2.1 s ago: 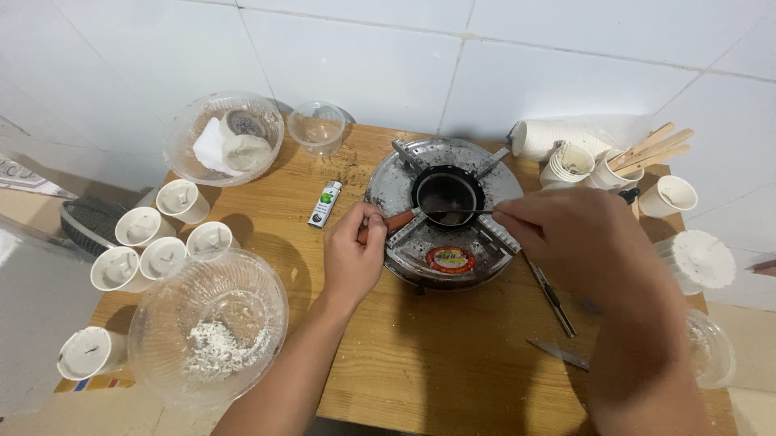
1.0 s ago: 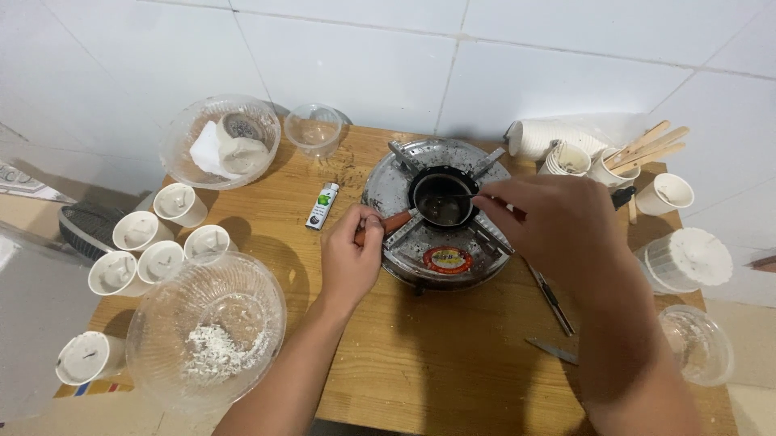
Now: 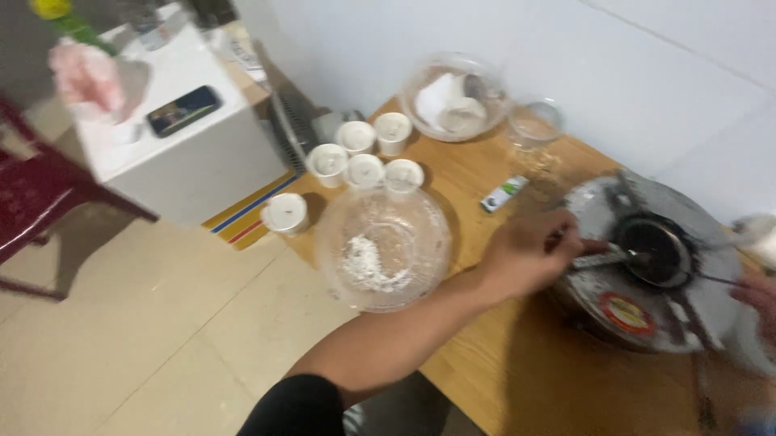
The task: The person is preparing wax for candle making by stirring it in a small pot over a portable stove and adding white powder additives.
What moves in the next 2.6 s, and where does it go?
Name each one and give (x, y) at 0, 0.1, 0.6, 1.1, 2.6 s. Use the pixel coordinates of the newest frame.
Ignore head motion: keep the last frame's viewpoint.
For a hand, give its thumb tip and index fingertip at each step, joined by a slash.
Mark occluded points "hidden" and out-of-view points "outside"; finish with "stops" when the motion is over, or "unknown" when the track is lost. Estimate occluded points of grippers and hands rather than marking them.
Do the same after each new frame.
thin metal stirring tool: (712, 279) (696, 279) (678, 266) (690, 273) (688, 258)
right hand: (730, 293)/(727, 281) (720, 292)/(712, 279) (716, 296)/(703, 278) (731, 304)/(717, 291) (709, 285)/(700, 266)

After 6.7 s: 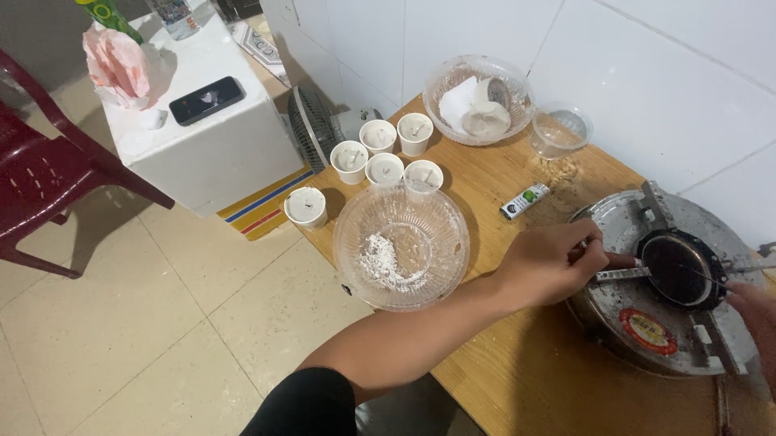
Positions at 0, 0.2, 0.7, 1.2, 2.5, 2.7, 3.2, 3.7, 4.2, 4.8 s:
thin metal stirring tool: (706, 277) (698, 275) (715, 265) hidden hidden (731, 288) (736, 280) (733, 279) (732, 280) (749, 288)
left hand: (597, 245)/(586, 257) (596, 247)/(585, 257) (593, 244)/(595, 249) (593, 243)/(593, 249) (601, 246)/(602, 247) (603, 247)/(599, 250) (594, 243)/(596, 252) stops
right hand: (746, 297)/(727, 282) (722, 301)/(713, 285) (737, 287)/(725, 267) (735, 302)/(721, 297) unknown

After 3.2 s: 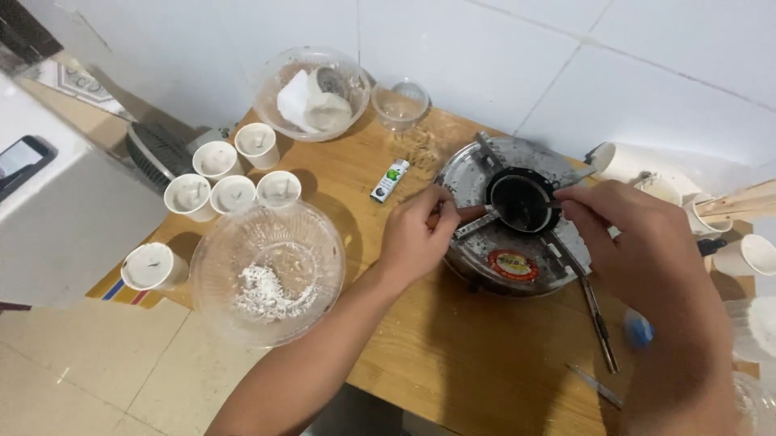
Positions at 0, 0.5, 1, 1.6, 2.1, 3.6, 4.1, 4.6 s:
small black pot with wooden handle: (520, 202) (521, 203) (521, 203) (522, 202) (522, 202) (509, 211) (505, 213) (510, 209)
left hand: (446, 206)/(451, 212) (448, 205)/(449, 214) (447, 205)/(451, 211) (447, 205)/(451, 215) (448, 205)/(452, 213) (446, 211)/(446, 225) (445, 216)/(438, 227) (448, 210)/(439, 222)

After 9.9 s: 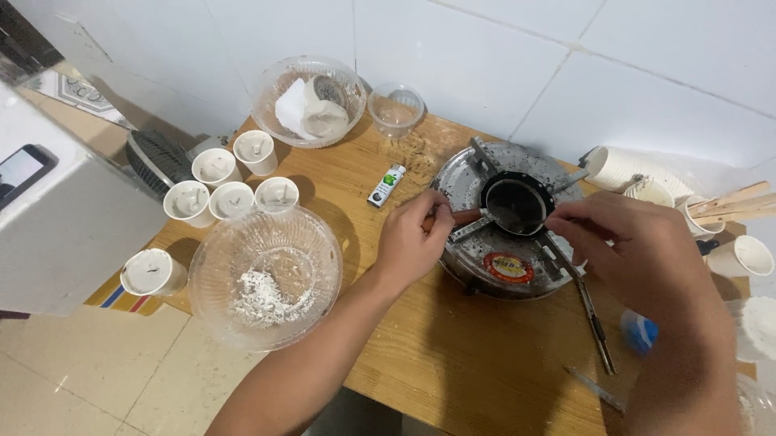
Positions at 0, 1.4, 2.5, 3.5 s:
thin metal stirring tool: (541, 223) (567, 199) (557, 220) (565, 215)
left hand: (442, 210)/(448, 215) (444, 212)/(438, 234) (441, 211)/(444, 221) (442, 214)/(446, 222)
right hand: (555, 224)/(554, 222) (564, 196)/(551, 191) (583, 219)/(578, 215) (590, 214)/(603, 240)

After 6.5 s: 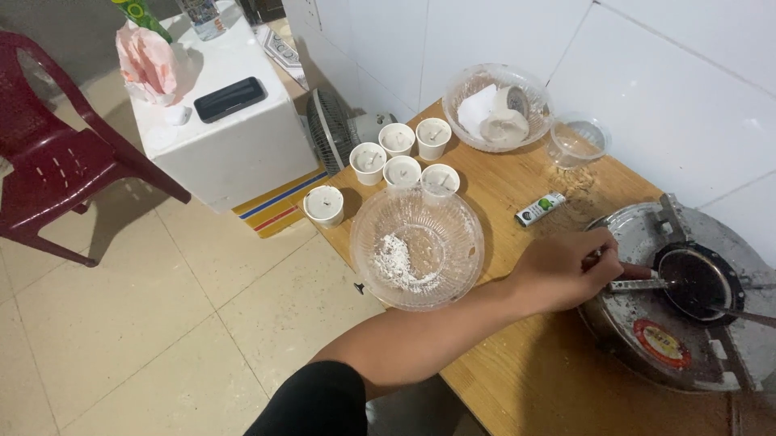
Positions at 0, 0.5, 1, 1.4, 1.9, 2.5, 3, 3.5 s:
thin metal stirring tool: hidden hidden (765, 318) outside outside outside (756, 301) (724, 289)

